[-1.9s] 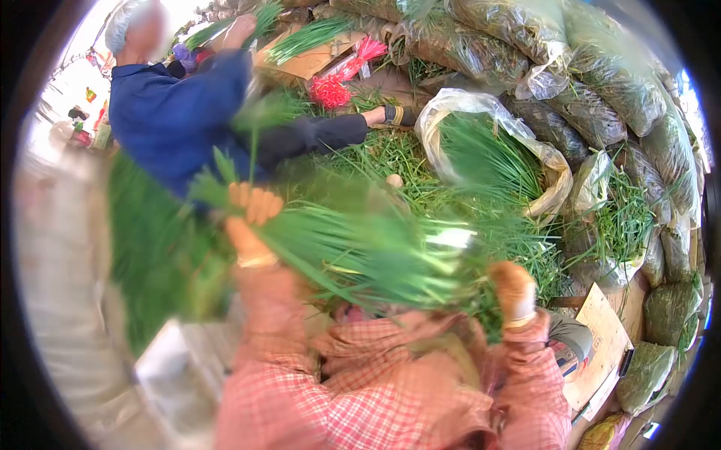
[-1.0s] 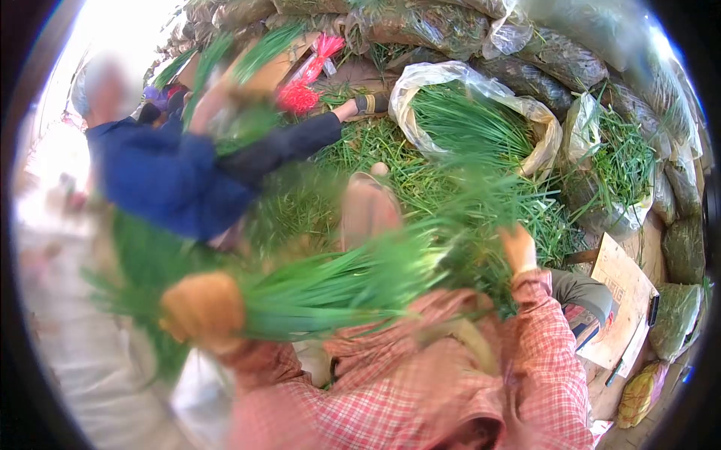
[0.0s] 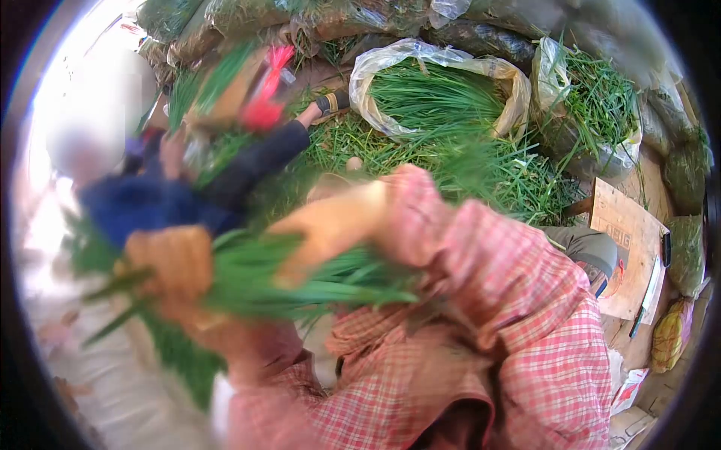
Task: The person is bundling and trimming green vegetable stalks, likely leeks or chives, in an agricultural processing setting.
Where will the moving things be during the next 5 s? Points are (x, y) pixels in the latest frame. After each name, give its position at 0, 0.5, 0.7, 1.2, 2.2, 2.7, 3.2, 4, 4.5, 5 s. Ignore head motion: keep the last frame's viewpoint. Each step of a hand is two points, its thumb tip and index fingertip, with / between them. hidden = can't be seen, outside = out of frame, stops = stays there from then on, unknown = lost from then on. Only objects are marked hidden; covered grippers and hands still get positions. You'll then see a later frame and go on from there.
bunch of green chives: (270, 276) (312, 258) (313, 257) (322, 255) (325, 253) (314, 252) (343, 268) (347, 281) (355, 277) (353, 272)
left hand: (131, 261)/(151, 287) (181, 255)/(192, 269) (188, 264)/(198, 278) (227, 268)/(229, 279) (261, 282)/(256, 276) (254, 281)/(257, 276) (270, 278)/(276, 277) (250, 278)/(252, 280) (272, 295)/(283, 285) (288, 302)/(297, 292)
right hand: (286, 286)/(265, 261) (430, 238)/(426, 226) (470, 221)/(466, 213) (424, 240)/(423, 230) (449, 207)/(447, 205) (360, 237)/(369, 223) (488, 222)/(482, 235) (427, 284)/(427, 287) (571, 197)/(574, 190) (412, 252)/(420, 247)

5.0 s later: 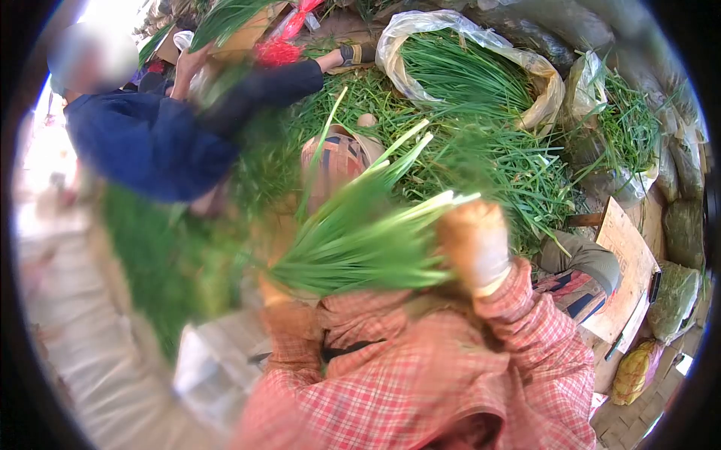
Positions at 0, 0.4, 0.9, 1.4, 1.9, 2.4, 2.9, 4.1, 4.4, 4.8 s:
bunch of green chives: (355, 236) (354, 236) (364, 228) (362, 234) (357, 236) (350, 237) (346, 234) (329, 244) (322, 244) (202, 159)
left hand: (277, 259)/(288, 249) (280, 258)/(290, 249) (300, 262)/(298, 245) (286, 258)/(287, 243) (275, 254)/(279, 240) (275, 256)/(279, 243) (255, 248)/(267, 240) (226, 218)/(230, 214) (211, 218)/(217, 223) (110, 94)/(142, 136)
right hand: (439, 226)/(447, 222) (409, 210)/(411, 206) (458, 163)/(457, 160) (446, 240)/(430, 228) (553, 203)/(545, 199) (511, 190)/(509, 190) (434, 160)/(430, 150) (421, 112)/(417, 111) (401, 117)/(401, 122) (556, 171)/(567, 148)

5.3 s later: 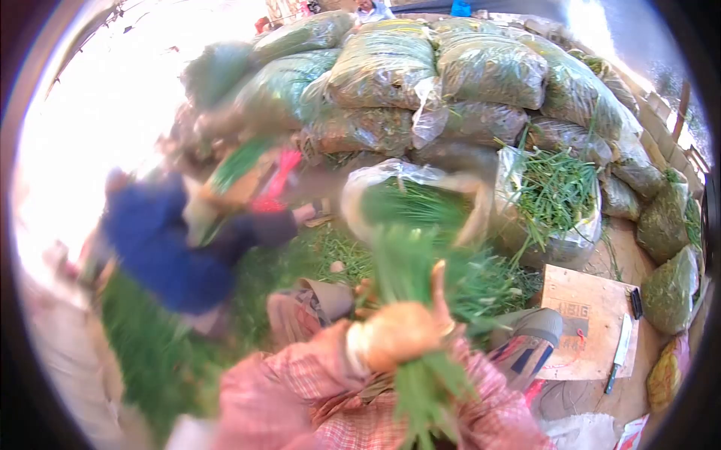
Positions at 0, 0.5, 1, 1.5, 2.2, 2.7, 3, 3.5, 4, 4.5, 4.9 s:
bunch of green chives: (415, 304) (477, 279) (409, 317) (390, 318) (388, 320) (414, 339) (400, 331) (406, 329) (409, 326) (407, 325) (412, 329)
left hand: (424, 348)/(432, 337) (417, 390)/(436, 368) (398, 294)/(412, 269) (387, 295)/(414, 282) (380, 294)/(411, 276) (405, 284)/(406, 286) (402, 284)/(404, 286) (396, 290)/(402, 280) (398, 288)/(412, 273) (404, 289)/(413, 277) (404, 289)/(411, 278)
right hand: (447, 265)/(384, 269) (476, 327)/(457, 317) (416, 367)/(434, 328) (427, 304)/(432, 281) (360, 290)/(363, 287) (395, 309)/(401, 304) (387, 337)/(396, 338) (412, 300)/(415, 291) (428, 288)/(429, 284) (424, 251)/(424, 252) (419, 301)/(427, 300)

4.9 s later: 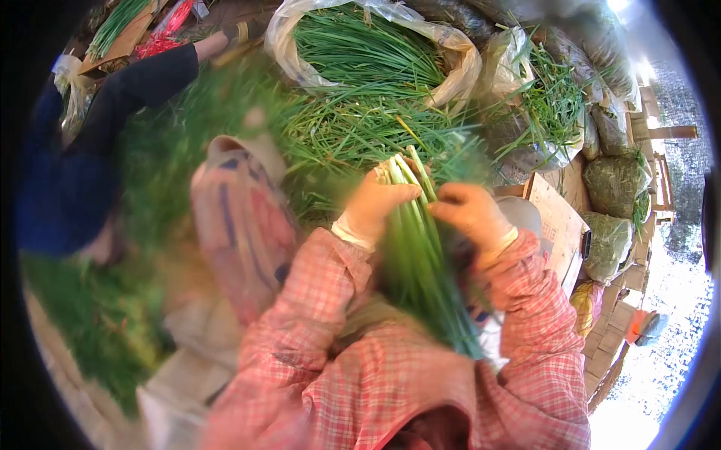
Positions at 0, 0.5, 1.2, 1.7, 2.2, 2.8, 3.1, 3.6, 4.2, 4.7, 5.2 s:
bunch of green chives: (422, 256) (419, 259) (416, 246) (193, 53) outside (570, 342) (517, 381) (546, 350) (554, 250) (556, 261) (556, 261)
short red tie string: hidden hidden hidden hidden (550, 268) (550, 268) (550, 268) (582, 251) hidden hidden hidden
left hand: (418, 191)/(423, 169) (422, 188)/(418, 172) (367, 146)/(366, 125) (78, 175)/(79, 159) unknown
right hand: (431, 209)/(436, 204) (438, 216)/(444, 212) (559, 118)/(556, 116) (519, 224)/(513, 224) unknown

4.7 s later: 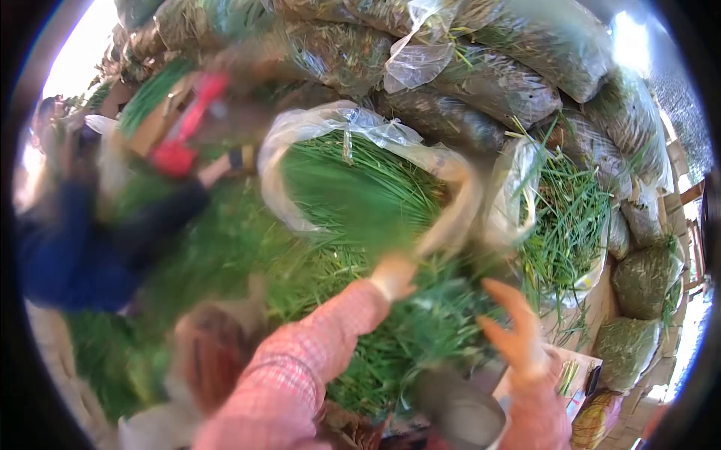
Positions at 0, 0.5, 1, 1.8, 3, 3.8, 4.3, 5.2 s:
bunch of green chives: hidden hidden (362, 199) (361, 186) (352, 176) (300, 266) (448, 373) outside
left hand: (415, 287)/(412, 267) (410, 303)/(416, 285) (411, 299)/(417, 283) (410, 299)/(415, 284) (371, 230)/(381, 220) (301, 383)/(319, 353) outside/(313, 411) unknown
right hand: (485, 320)/(492, 285) (424, 225)/(438, 198) (424, 226)/(433, 206) (427, 205)/(429, 190) (410, 204)/(404, 189) (342, 361)/(389, 291) (330, 449)/(352, 413) outside

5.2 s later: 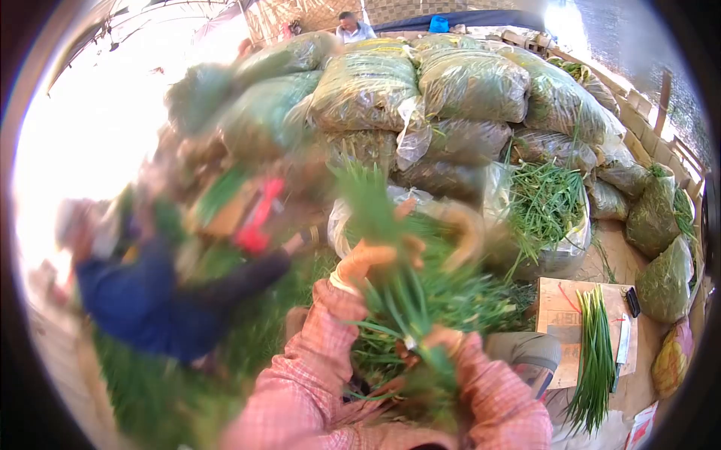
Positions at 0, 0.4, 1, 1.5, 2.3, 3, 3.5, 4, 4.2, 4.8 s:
bunch of green chives: (397, 281) (403, 277) (385, 290) (289, 308) (217, 340) (233, 351) (256, 350) (260, 352) (255, 353) (274, 351)
left hand: (391, 242)/(408, 212) (404, 212)/(412, 227) (359, 179)/(361, 221) (220, 265)/(234, 287) (165, 331)/(187, 340) (178, 341)/(191, 349) (165, 360)/(182, 369) (168, 363)/(186, 373) (166, 372)/(185, 380) (177, 356)/(188, 368)
right hand: (421, 350)/(397, 338) (431, 340)/(407, 308) (458, 313)/(486, 267) (432, 306)/(435, 306) (270, 328)/(271, 311) (367, 285)/(368, 286) (318, 325)/(335, 309) (319, 317)/(344, 292) (297, 321)/(320, 303) (374, 317)/(371, 310)

